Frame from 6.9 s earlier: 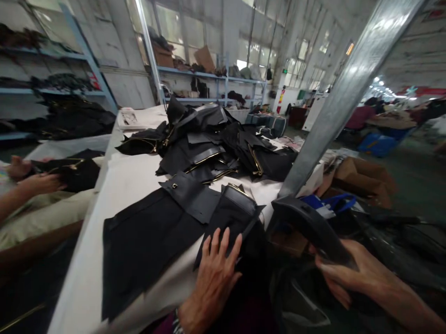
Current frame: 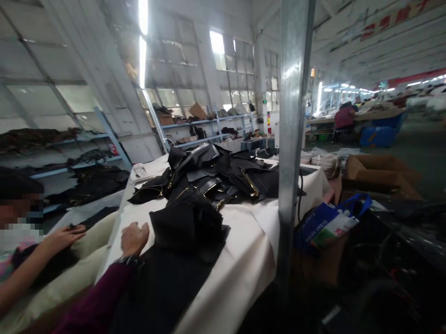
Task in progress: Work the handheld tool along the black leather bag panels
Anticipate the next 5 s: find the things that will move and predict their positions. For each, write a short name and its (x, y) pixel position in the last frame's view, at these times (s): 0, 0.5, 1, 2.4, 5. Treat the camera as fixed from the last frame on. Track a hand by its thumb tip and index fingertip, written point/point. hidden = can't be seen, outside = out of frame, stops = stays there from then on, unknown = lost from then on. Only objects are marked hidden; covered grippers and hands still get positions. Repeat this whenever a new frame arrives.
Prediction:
black bag panel with gold zipper: (190, 227) (193, 230) (225, 270) outside outside

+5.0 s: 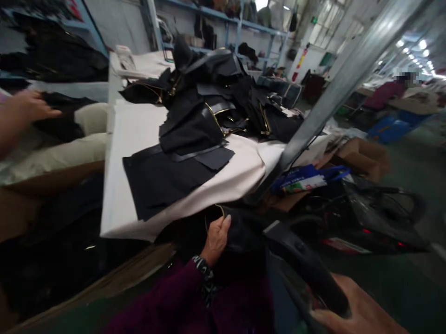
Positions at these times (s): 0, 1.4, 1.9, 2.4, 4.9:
black handheld tool: (305, 264) hidden (289, 296) hidden (243, 174)
black bag panel with gold zipper: (240, 232) (251, 246) (250, 244) (249, 246) (166, 164)
left hand: (232, 216)/(233, 226) (258, 273)/(259, 293) (257, 273)/(258, 294) (257, 272)/(255, 299) (196, 176)/(206, 180)

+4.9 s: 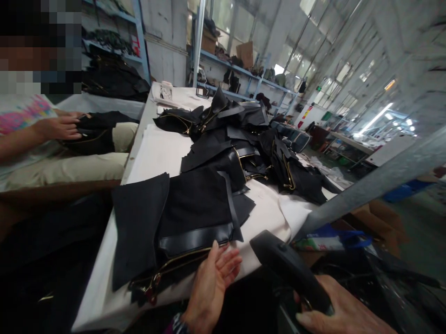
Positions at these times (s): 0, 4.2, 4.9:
black handheld tool: (291, 269) (350, 333) (337, 263)
black bag panel with gold zipper: (188, 218) (220, 295) (220, 283)
left hand: (220, 243)/(229, 246) (245, 235)/(238, 245) (243, 230)/(238, 240)
right hand: (296, 317)/(305, 315) outside (341, 319)/(344, 317)

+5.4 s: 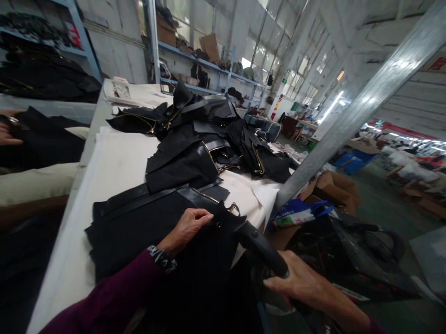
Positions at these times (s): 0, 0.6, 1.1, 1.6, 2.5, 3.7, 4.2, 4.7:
black handheld tool: (261, 247) (277, 227) (262, 284) (263, 269) (215, 262) hidden hidden (284, 264)
black bag panel with gold zipper: (181, 237) (175, 238) (177, 222) (177, 221) (173, 219) (177, 232) (176, 226) (179, 223)
left hand: (215, 215)/(212, 225) (209, 201)/(208, 209) (216, 192)/(214, 199) (216, 191)/(213, 200) (214, 191)/(212, 200) (196, 281)/(203, 263) (217, 236)/(222, 228) (209, 224)/(211, 218)
right hand: (268, 284)/(273, 281) (275, 255)/(283, 261) (271, 325)/(271, 316) (269, 305)/(275, 306) (221, 304)/(224, 292) unknown

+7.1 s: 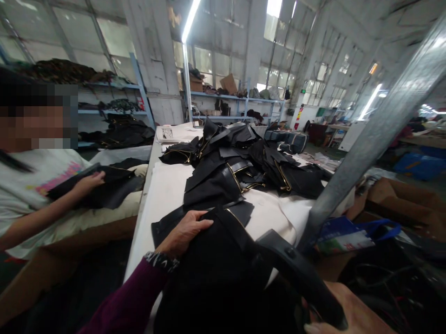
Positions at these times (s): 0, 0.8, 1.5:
black handheld tool: hidden (309, 257) (311, 268)
black bag panel with gold zipper: (213, 269) (244, 315) (233, 333)
left hand: (216, 221)/(219, 221) (238, 265)/(236, 255) (215, 261)/(212, 256)

